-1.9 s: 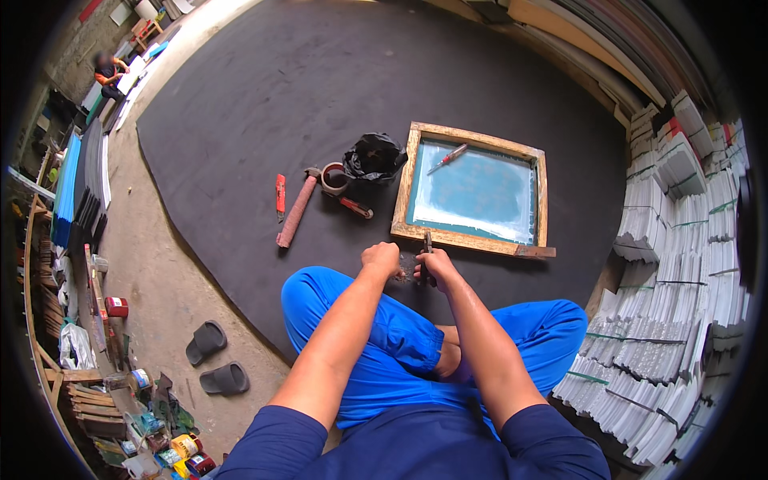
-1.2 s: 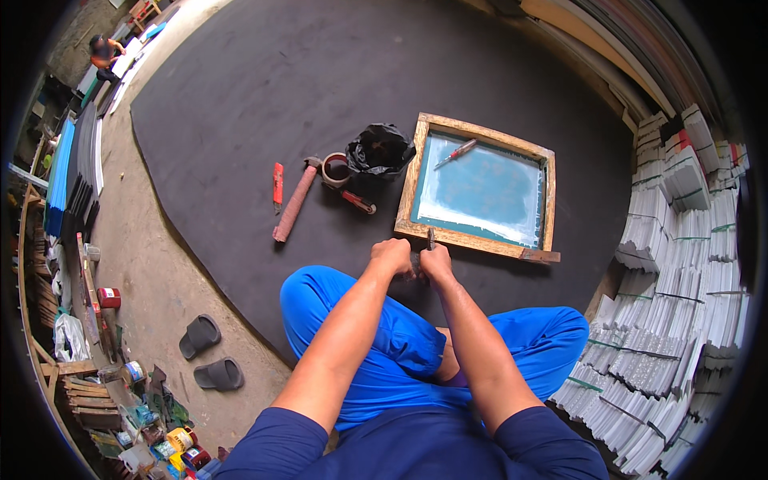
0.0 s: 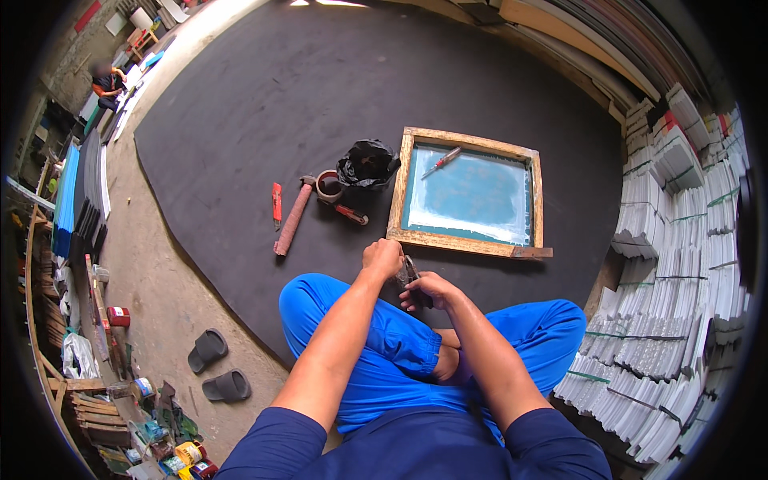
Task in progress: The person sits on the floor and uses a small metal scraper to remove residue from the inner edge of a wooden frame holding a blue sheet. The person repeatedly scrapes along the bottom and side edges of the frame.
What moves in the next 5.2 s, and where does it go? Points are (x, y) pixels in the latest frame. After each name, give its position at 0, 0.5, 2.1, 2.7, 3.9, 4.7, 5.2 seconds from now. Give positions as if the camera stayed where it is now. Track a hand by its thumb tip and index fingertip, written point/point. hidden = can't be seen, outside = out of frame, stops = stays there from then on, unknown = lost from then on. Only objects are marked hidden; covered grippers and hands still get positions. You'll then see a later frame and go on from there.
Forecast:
dark metal pliers: (414, 278) (411, 282) (428, 259) (418, 271) (425, 253) stops
right hand: (407, 286)/(406, 285) (404, 286)/(405, 288) (423, 267)/(422, 270) (411, 282)/(411, 281) (415, 256)/(420, 265) (418, 264)/(418, 261) (413, 263)/(412, 262)

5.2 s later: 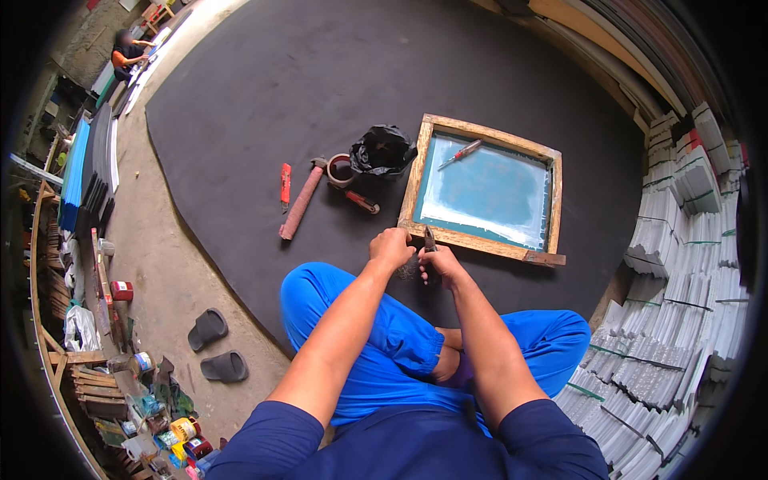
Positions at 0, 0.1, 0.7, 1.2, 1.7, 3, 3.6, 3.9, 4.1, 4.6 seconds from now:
dark metal pliers: (430, 248) (429, 248) (427, 255) (423, 268) (424, 277) (438, 246) (426, 260) (422, 269) (421, 273) (428, 258)
left hand: (412, 251)/(407, 240) (413, 250)/(409, 238) (410, 243)/(407, 232) (411, 248)/(412, 242) (397, 256)/(397, 252) (418, 264)/(410, 253) (411, 246)/(408, 241) (408, 249)/(408, 246) (404, 252)/(408, 249) (408, 268)/(394, 255)
right hand: (421, 258)/(421, 257) (421, 257)/(420, 256) (419, 261)/(417, 257) (417, 281)/(415, 279) (417, 281)/(414, 278) (434, 255)/(433, 260) (418, 273)/(413, 267) (417, 282)/(411, 277) (415, 286)/(411, 279) (422, 262)/(421, 259)

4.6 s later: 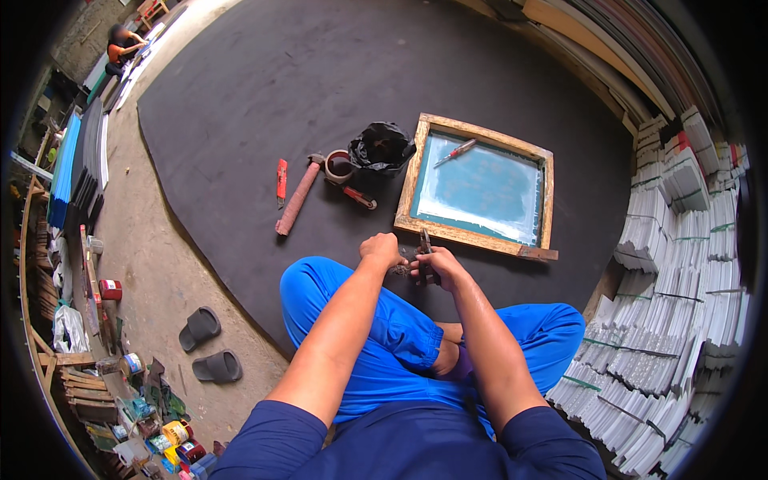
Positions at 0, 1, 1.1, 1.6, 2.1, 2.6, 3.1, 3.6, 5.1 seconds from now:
left hand: (405, 264)/(390, 251) (402, 238)/(390, 230) (402, 239)/(390, 231) (402, 247)/(403, 242) (390, 260)/(387, 249) (398, 244)/(396, 239) (399, 242)/(400, 237) (403, 242)/(405, 235) (401, 260)/(384, 248)
right hand: (419, 257)/(417, 254) (420, 248)/(417, 250) (417, 250)/(415, 252) (410, 278)/(407, 273) (413, 261)/(412, 257) (414, 245)/(413, 251) (418, 251)/(417, 253) (410, 273)/(404, 269) (417, 257)/(417, 261)

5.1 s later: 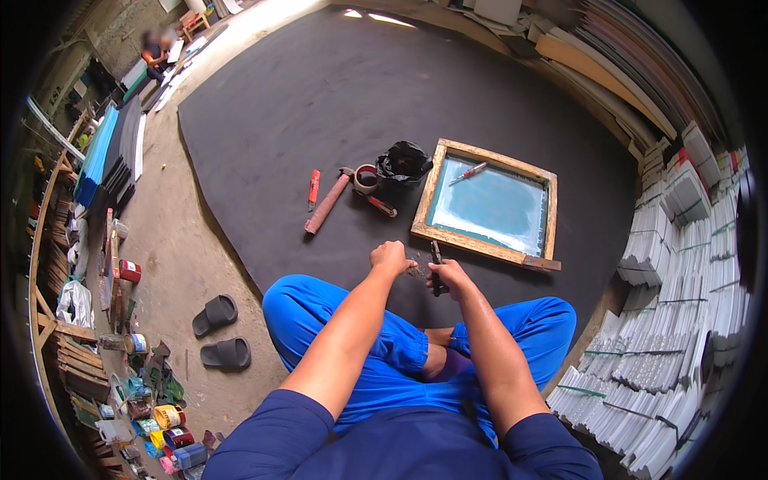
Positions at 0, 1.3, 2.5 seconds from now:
dark metal pliers: (437, 263) (429, 255) (424, 274)
left hand: (414, 266)/(399, 255) (412, 247)/(414, 232) (415, 260)/(418, 252)
right hand: (428, 265)/(428, 270) (423, 256)/(423, 260) (419, 282)/(415, 279)

